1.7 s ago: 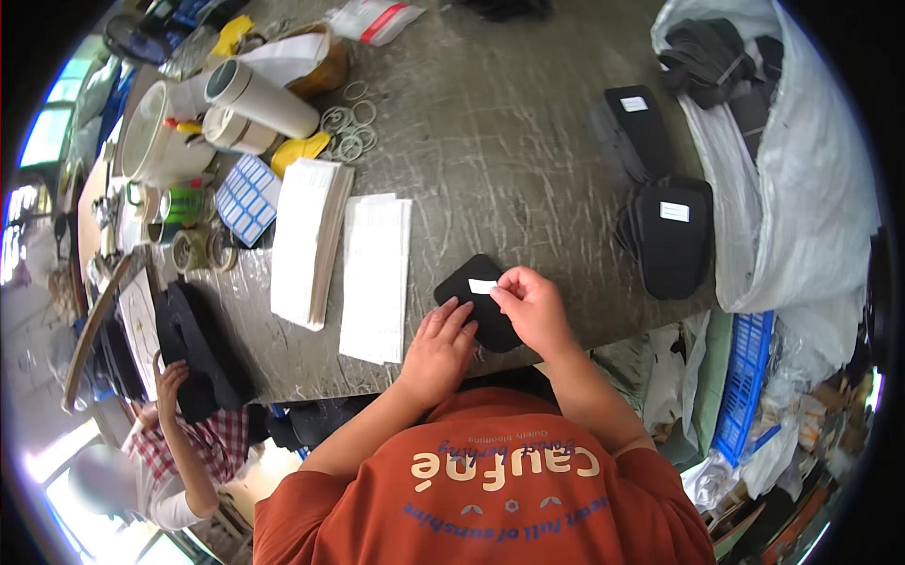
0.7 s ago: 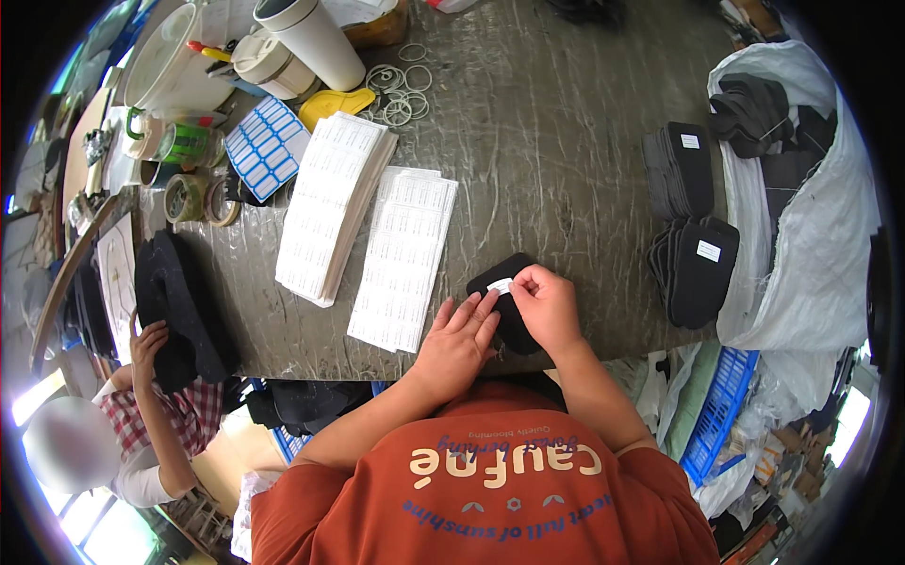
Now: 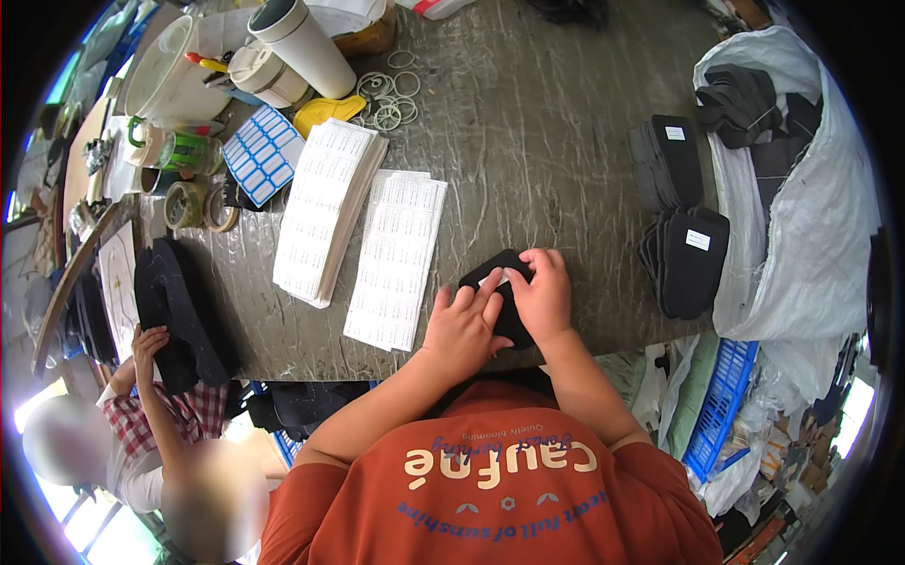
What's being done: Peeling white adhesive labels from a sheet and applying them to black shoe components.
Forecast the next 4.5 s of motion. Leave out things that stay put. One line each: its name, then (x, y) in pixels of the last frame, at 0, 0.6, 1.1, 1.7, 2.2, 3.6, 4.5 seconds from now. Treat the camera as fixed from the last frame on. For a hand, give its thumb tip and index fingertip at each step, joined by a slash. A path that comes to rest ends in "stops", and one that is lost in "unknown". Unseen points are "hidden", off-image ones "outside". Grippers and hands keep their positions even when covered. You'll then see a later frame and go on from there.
white adhesive label: (493, 280) (494, 266) (673, 231) (622, 299) hidden hidden hidden
black shoe piece: (506, 298) (493, 287) (674, 262) (609, 316) hidden hidden hidden
stack of labeled black shoe pieces: (687, 260) (687, 260) (687, 260) (650, 293) (607, 276) (602, 289) (605, 292)
left hand: (501, 346)/(492, 300) (479, 313)/(456, 266) (528, 276)/(517, 254) (611, 294)/(610, 221) (543, 247)/(529, 201) (534, 255)/(544, 244) (530, 259)/(533, 239)
right hand: (510, 271)/(524, 262) (509, 258)/(519, 266) (684, 229)/(731, 217) (616, 306)/(623, 275) (574, 302)/(642, 260) (628, 316)/(620, 243) (634, 320)/(608, 254)

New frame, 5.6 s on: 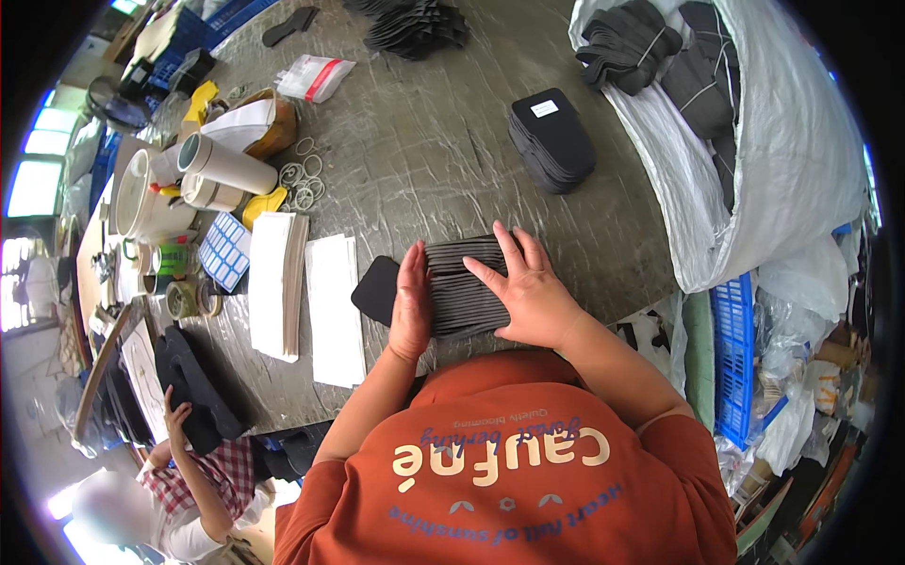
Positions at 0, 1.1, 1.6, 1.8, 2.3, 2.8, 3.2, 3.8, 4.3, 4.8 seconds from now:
stack of labeled black shoe pieces: (465, 287) (493, 285) (484, 286) (467, 286) (484, 296) (486, 309) (483, 323) (496, 327) stops
second stack of labeled black shoe pieces: (552, 140) (552, 140) (552, 140) (552, 140) (574, 147) (585, 175) (530, 231) (512, 240) (501, 243) (504, 252)
left hand: (393, 292)/(413, 246) (481, 350)/(474, 254) (476, 342)/(467, 252) (477, 241)/(462, 217) (561, 146)/(544, 156) (569, 181)/(545, 154) (486, 273)/(508, 200) (453, 225)/(462, 218) (436, 233)/(445, 212) (454, 237)/(456, 231)
right hand: (499, 326)/(468, 262) (532, 316)/(527, 241) (484, 326)/(465, 249) (494, 303)/(473, 254) (483, 304)/(475, 268) (503, 337)/(487, 280) (508, 349)/(497, 290) (525, 270)/(544, 217) (522, 261)/(530, 205) (522, 272)/(534, 204)

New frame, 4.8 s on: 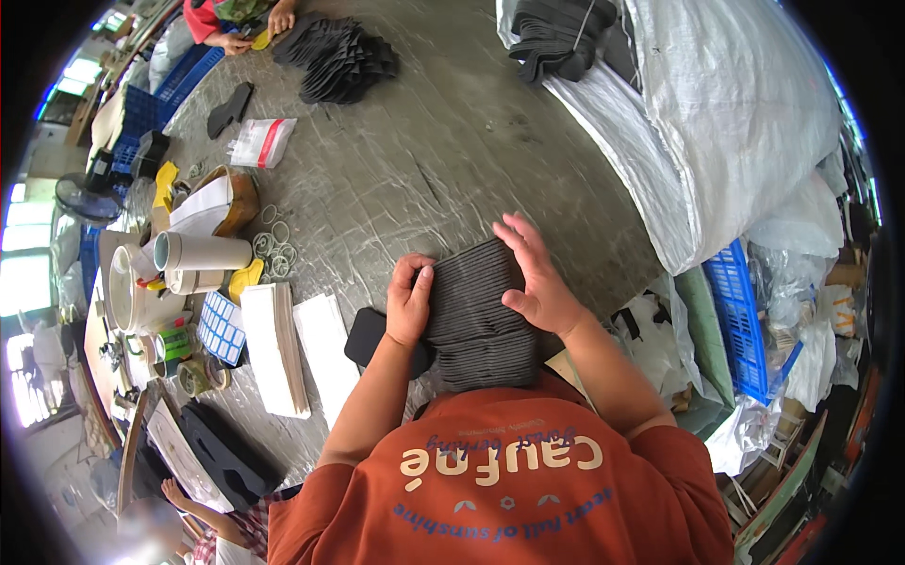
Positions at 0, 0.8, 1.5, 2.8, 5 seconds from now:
stack of labeled black shoe pieces: (485, 355) (492, 317) (496, 319) (510, 342) (474, 274)
rubber band: hidden hidden (258, 248) (462, 305) (472, 266)
left hand: (430, 272)/(431, 265) (254, 262)/(254, 262) (250, 249)/(252, 251) (480, 300)/(487, 270) (404, 293)/(394, 274)
right hand: (496, 300)/(497, 227) (498, 302)/(509, 266) (498, 298)/(501, 260) (522, 322)/(522, 281) (546, 265)/(543, 245)

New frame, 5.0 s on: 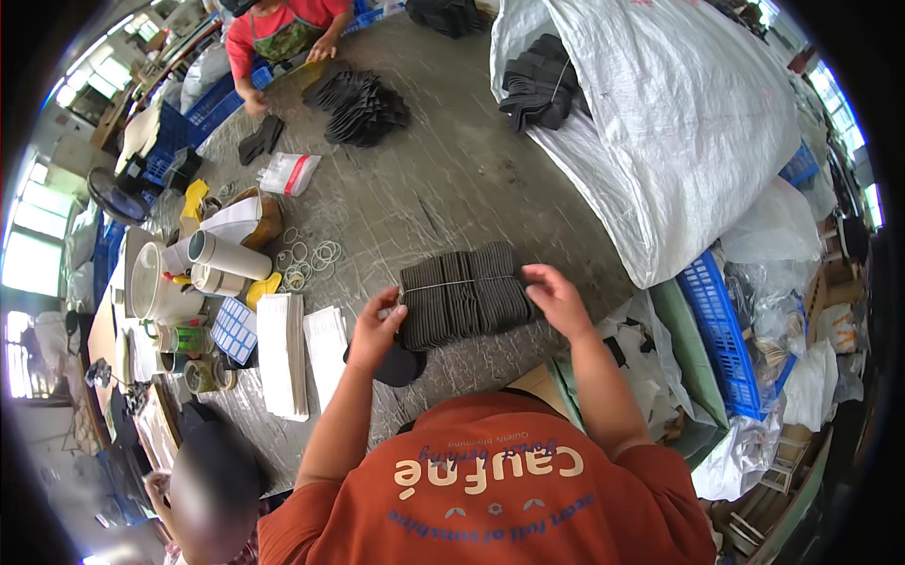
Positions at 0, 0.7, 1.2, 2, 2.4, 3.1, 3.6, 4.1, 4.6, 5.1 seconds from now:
stack of labeled black shoe pieces: (464, 294) (465, 299) (466, 301) (445, 278) (445, 297) (449, 290) (438, 293) (455, 284) (449, 296) (457, 329)
rubber band: (461, 282) (462, 294) (462, 296) (444, 283) (436, 314) (428, 313) (436, 301) (465, 293) (450, 301) (452, 347)
left hand: (402, 309)/(395, 294) (425, 312)/(405, 315) (413, 328)/(412, 320) (385, 288)/(399, 310) (406, 290)/(402, 273) (422, 329)/(418, 323) (363, 302)/(356, 288) (389, 292)/(406, 279) (363, 284)/(403, 280) (396, 318)/(430, 313)
right hand: (528, 289)/(526, 272) (507, 303)/(530, 299) (509, 300)/(530, 294) (508, 271)/(505, 258) (467, 307)/(479, 240) (411, 304)/(393, 285) (458, 285)/(467, 235) (430, 372)/(410, 332) (491, 232)/(475, 221) (497, 300)/(469, 304)

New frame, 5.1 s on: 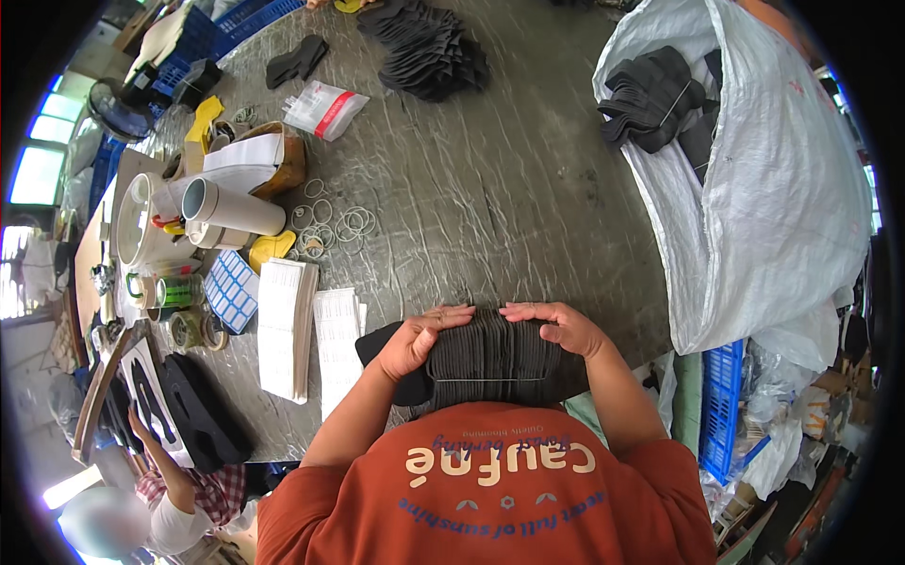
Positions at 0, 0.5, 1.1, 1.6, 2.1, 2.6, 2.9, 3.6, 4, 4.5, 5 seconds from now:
stack of labeled black shoe pieces: (498, 360) (487, 340) (394, 156) (354, 169) stops
rubber band: (489, 380) (487, 353) (388, 153) (347, 167) stops
bundle of unlabeled black shoe pieces: (651, 99) (651, 99) (651, 99) (651, 99) (651, 99) (654, 100) (622, 140) (545, 296) (551, 335) (557, 317) (569, 259)
rubber band: (673, 103) (673, 103) (673, 103) (673, 103) (673, 103) (684, 100) (645, 136) (544, 337) (495, 358) (488, 349) hidden
pile of loose rubber bands: (330, 223) (330, 223) (353, 227) (346, 250) stops
left hand: (430, 330)/(463, 320) (432, 328)/(414, 299) (349, 193)/(338, 174) (364, 280)/(369, 263) (341, 252)/(337, 245) (368, 316)/(365, 312) (448, 293)/(442, 290) (485, 269)/(482, 240) (464, 311)/(466, 301) (444, 305)/(450, 301) (439, 347)/(439, 339)
right hand: (546, 336)/(507, 320) (521, 354)/(536, 316) (435, 152)/(458, 137) (394, 165)/(419, 146) (444, 164)/(468, 142) (638, 145)/(652, 116) (590, 191)/(605, 168) (487, 243)/(485, 232) (518, 288)/(520, 264) (534, 312)/(545, 265) (555, 326)/(518, 305)

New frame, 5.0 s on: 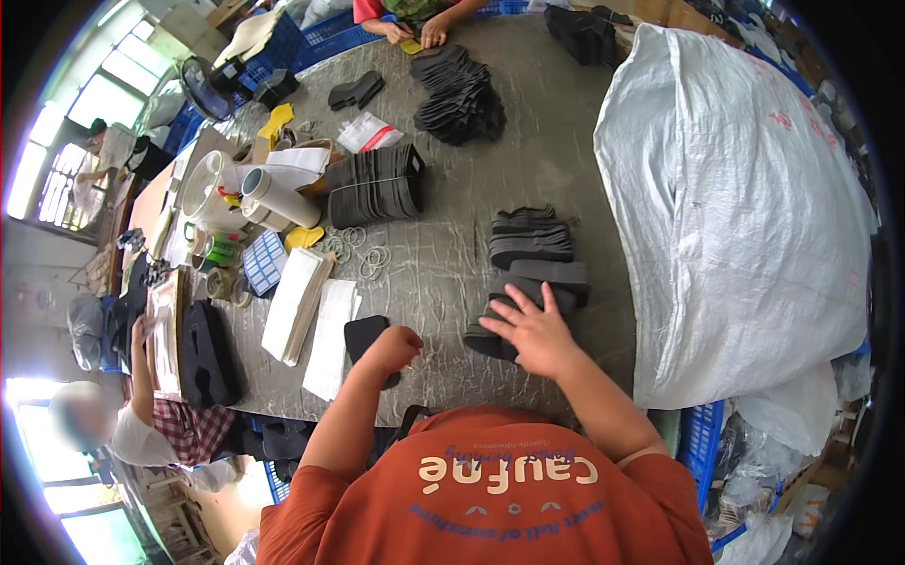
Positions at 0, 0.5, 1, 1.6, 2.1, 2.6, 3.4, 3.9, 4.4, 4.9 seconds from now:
thin stack of black shoe pieces: (369, 346) (369, 346) (384, 329) (376, 322) stops
bundle of unlabeled black shoe pieces: (527, 287) (523, 295) (517, 290) (522, 325) (516, 329) (489, 356) (435, 372) (396, 345) (420, 368) (423, 366)
left hand: (415, 352)/(419, 346) (353, 323)/(335, 328) (382, 346)/(369, 306) (480, 368)/(513, 293) (482, 339)/(514, 285) (456, 376)/(498, 320) (440, 346)/(458, 299) (373, 289)/(418, 288) (425, 410)/(431, 338) (427, 397)/(426, 331)
right hand: (516, 352)/(483, 325) (530, 366)/(577, 317) (518, 349)/(573, 314) (533, 352)/(570, 301) (435, 391)/(505, 364) (480, 389)/(511, 334) (490, 374)/(496, 329) (463, 367)/(460, 315) (466, 399)/(452, 327) (358, 228)/(354, 177)

